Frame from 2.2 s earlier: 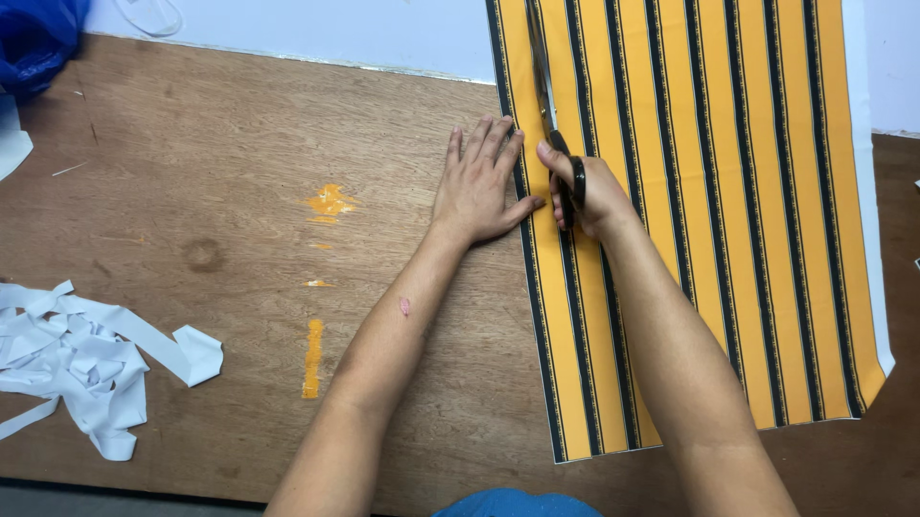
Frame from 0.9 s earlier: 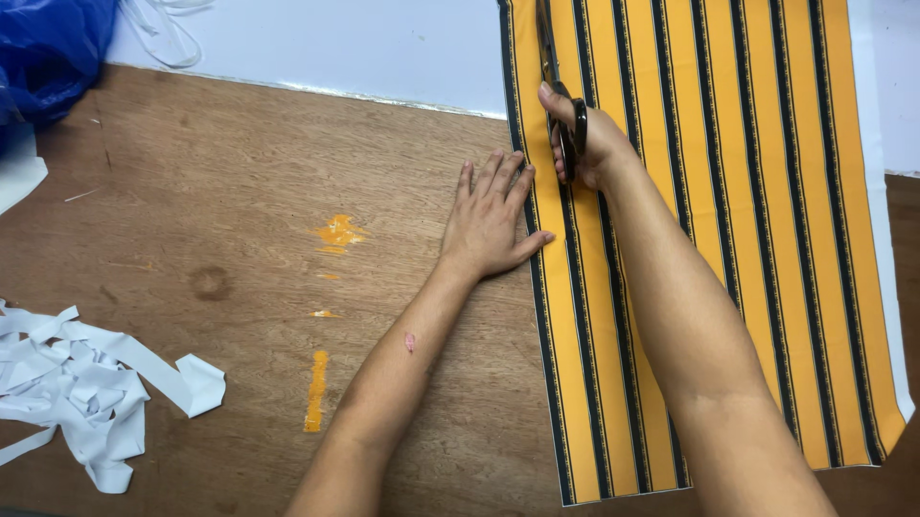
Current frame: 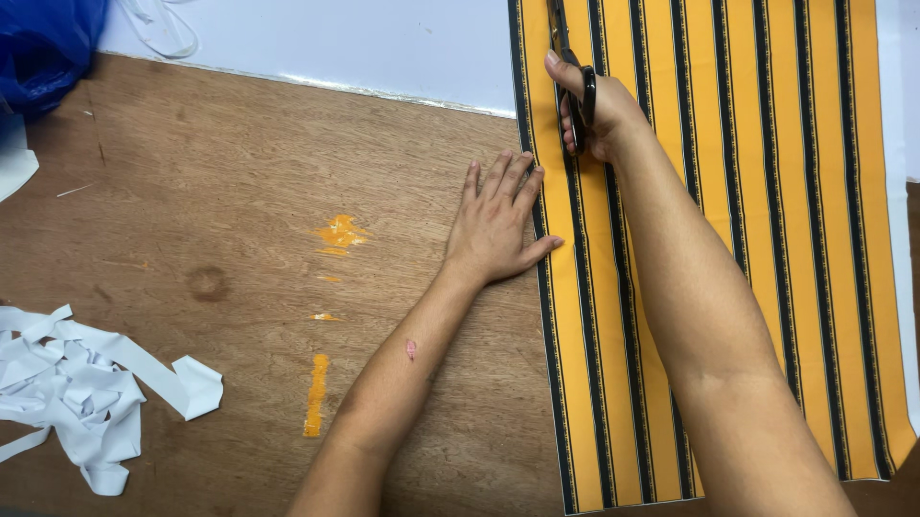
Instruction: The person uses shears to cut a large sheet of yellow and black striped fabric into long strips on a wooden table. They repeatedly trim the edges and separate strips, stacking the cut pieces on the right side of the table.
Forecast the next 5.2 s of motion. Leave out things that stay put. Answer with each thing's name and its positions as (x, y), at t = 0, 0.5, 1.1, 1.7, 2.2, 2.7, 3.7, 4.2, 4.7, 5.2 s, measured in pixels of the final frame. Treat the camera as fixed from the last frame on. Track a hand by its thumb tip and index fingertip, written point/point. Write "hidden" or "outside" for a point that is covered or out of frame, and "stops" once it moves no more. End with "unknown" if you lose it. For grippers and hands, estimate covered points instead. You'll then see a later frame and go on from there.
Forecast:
large black-handled shears: (563, 52) (564, 50) (749, 408) (862, 512) (837, 504) (804, 503) outside outside outside outside
narrow yellow and black fabric strip: (558, 256) (558, 256) (574, 278) (595, 464) outside hidden hidden hidden hidden hidden
left hand: (560, 239)/(536, 168) (563, 240)/(538, 168) (551, 278)/(547, 269) (546, 440)/(555, 414) outside (706, 434)/(713, 388) (619, 460)/(615, 411) stops
right hand: (547, 58)/(563, 105) (542, 61)/(563, 103) (721, 451)/(708, 450) outside outside outside outside outside outside outside

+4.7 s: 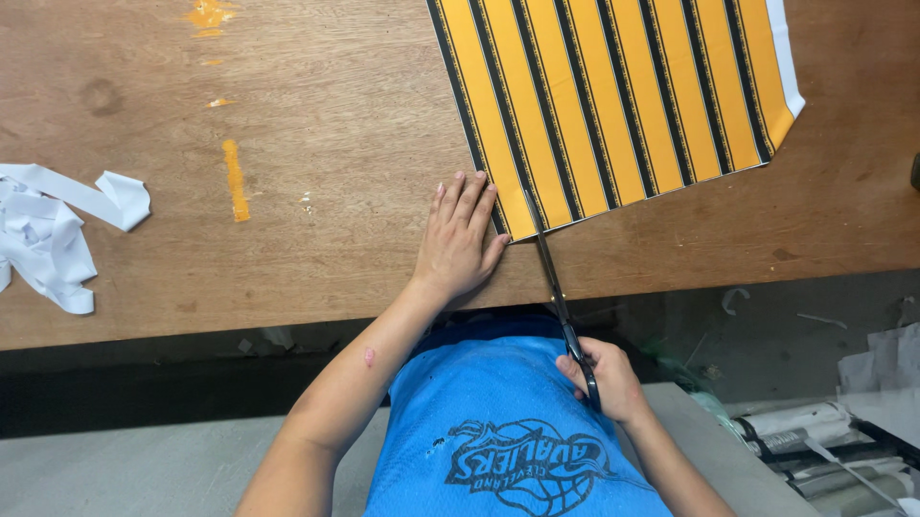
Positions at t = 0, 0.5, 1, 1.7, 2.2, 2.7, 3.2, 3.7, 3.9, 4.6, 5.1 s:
large black-handled shears: (561, 309) (565, 307) (551, 270) (553, 265) (541, 227) (539, 219) (526, 173) (522, 168) (524, 158) (517, 141) (505, 84)
left hand: (507, 234)/(490, 183) (508, 237)/(490, 185) (508, 237)/(488, 184) (510, 237)/(489, 184) (509, 236)/(489, 184) (509, 233)/(488, 181) (507, 231)/(487, 178) (500, 190)/(478, 135) (489, 127)/(462, 52) (489, 123)/(460, 47) (488, 115)/(459, 43)
right hand: (556, 356)/(570, 369) (560, 361)/(576, 373) (551, 313)/(563, 332) (548, 315)/(567, 333) (536, 266)/(552, 291) (531, 263)/(550, 284) (522, 209)/(537, 238) (520, 207)/(535, 234) (518, 196)/(538, 225) (507, 180)/(527, 206) (501, 117)/(518, 152)

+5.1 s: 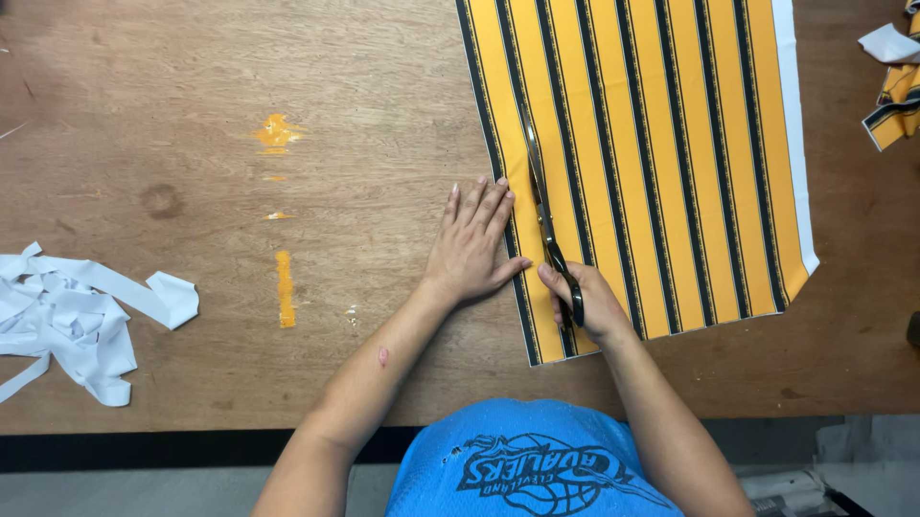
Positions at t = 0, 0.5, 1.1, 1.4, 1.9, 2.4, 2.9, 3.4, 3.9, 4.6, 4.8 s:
large black-handled shears: (548, 233) (547, 228) (540, 184) (540, 192) (533, 136) (531, 133) (529, 99) (524, 87) (521, 64) (515, 40) (513, 22)
left hand: (530, 260)/(508, 191) (530, 258)/(508, 188) (529, 257)/(507, 188) (531, 257)/(508, 187) (530, 255)/(506, 185) (505, 147)/(487, 91) (495, 52)/outside (494, 48)/outside stops
right hand: (543, 266)/(554, 294) (535, 262)/(550, 287) (530, 215)/(545, 245) (526, 218)/(542, 245) (527, 161)/(540, 199) (523, 162)/(539, 197) (522, 121)/(536, 162) (513, 109)/(531, 150) (515, 82)/(529, 130) (496, 65)/(521, 99) (503, 39)/(519, 89)

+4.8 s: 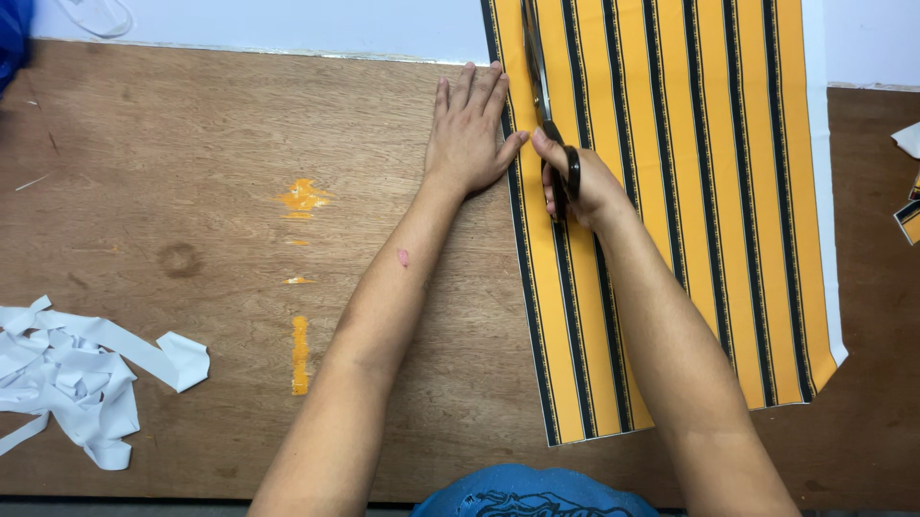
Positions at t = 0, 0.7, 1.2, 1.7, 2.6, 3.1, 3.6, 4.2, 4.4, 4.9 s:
large black-handled shears: (546, 118) (539, 83) (533, 39) (532, 23) (530, 4) (568, 100) (782, 416) (855, 407) (854, 401) (876, 396)
narrow yellow and black fabric strip: (533, 225) (533, 225) (533, 225) (533, 225) (533, 225) (531, 202) (525, 278) (478, 272) (632, 202) hidden
left hand: (526, 131)/(501, 74) (523, 129)/(498, 70) (524, 129)/(498, 71) (523, 129)/(497, 71) (525, 130)/(499, 73) (526, 128)/(508, 79) (548, 352)/(547, 322) (531, 325)/(520, 311) (728, 241)/(707, 215) outside
right hand: (536, 134)/(549, 178) (524, 99)/(540, 138) (520, 50)/(535, 97) (519, 36)/(536, 85) (513, 13)/(533, 57) (560, 139)/(563, 158) (727, 424)/(736, 452) (786, 422)/(802, 429) (781, 421)/(795, 425) (791, 413)/(809, 421)

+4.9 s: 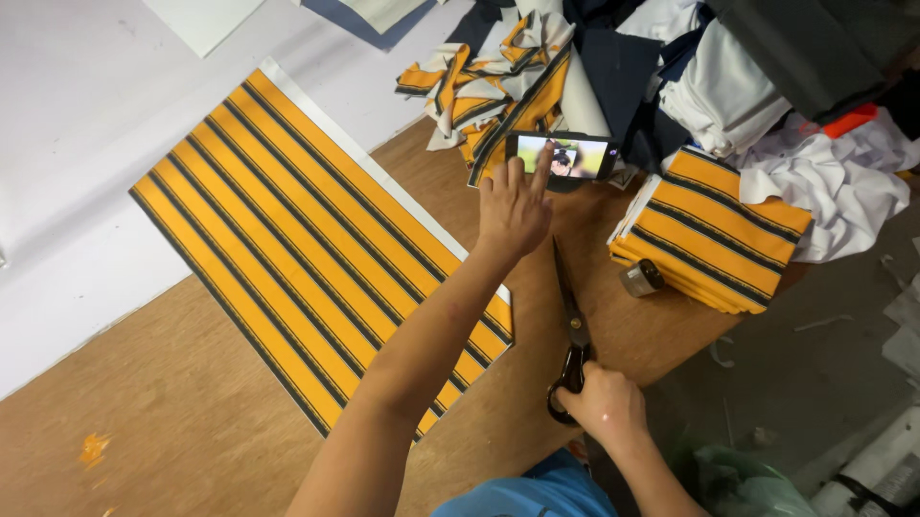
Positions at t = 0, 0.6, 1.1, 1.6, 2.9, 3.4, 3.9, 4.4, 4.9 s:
large black-handled shears: (575, 330) (572, 327) (572, 327) (571, 333) (593, 323) (593, 323) (593, 323) (593, 323) (619, 307)
yellow and black striped fabric sheet: (323, 261) (323, 261) (323, 261) (323, 276) (285, 278) (264, 349) (272, 351) (273, 363) (291, 409)
left hand: (546, 201)/(546, 142) (559, 193)/(558, 137) (551, 217)/(545, 194) (358, 305)/(336, 278) (187, 242)/(162, 224) (234, 373)/(210, 344) outside/(382, 478) outside/(399, 488) outside/(399, 504)
right hand: (556, 388)/(587, 382) (554, 387)/(584, 384) (556, 388)/(585, 384) (542, 400)/(573, 390) (357, 516)/(369, 475) (400, 467)/(409, 444) (507, 342)/(522, 322) (526, 323)/(532, 315) (637, 347)/(663, 332)

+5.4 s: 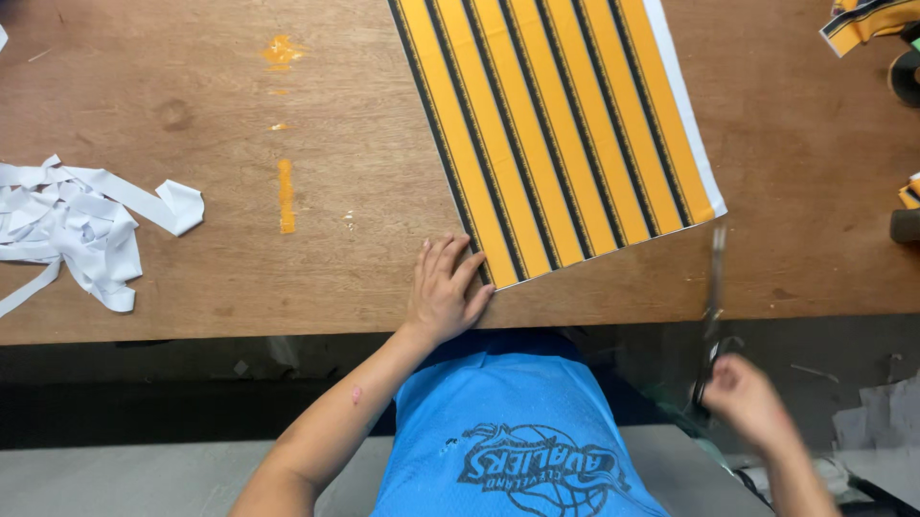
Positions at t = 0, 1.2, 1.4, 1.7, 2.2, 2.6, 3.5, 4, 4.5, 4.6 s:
large black-handled shears: (712, 330) (535, 343) (539, 343) (539, 342) (521, 304) (520, 302) (502, 262) (508, 262) (485, 214) (483, 207)
right hand: (697, 388)/(707, 383) (539, 403)/(554, 413) (540, 404)/(560, 416) (543, 401)/(557, 411) (531, 353)/(545, 365) (531, 353)/(548, 368) (519, 308)/(532, 329) (516, 311)/(532, 329) (505, 262)/(522, 288) (503, 257)/(519, 284)

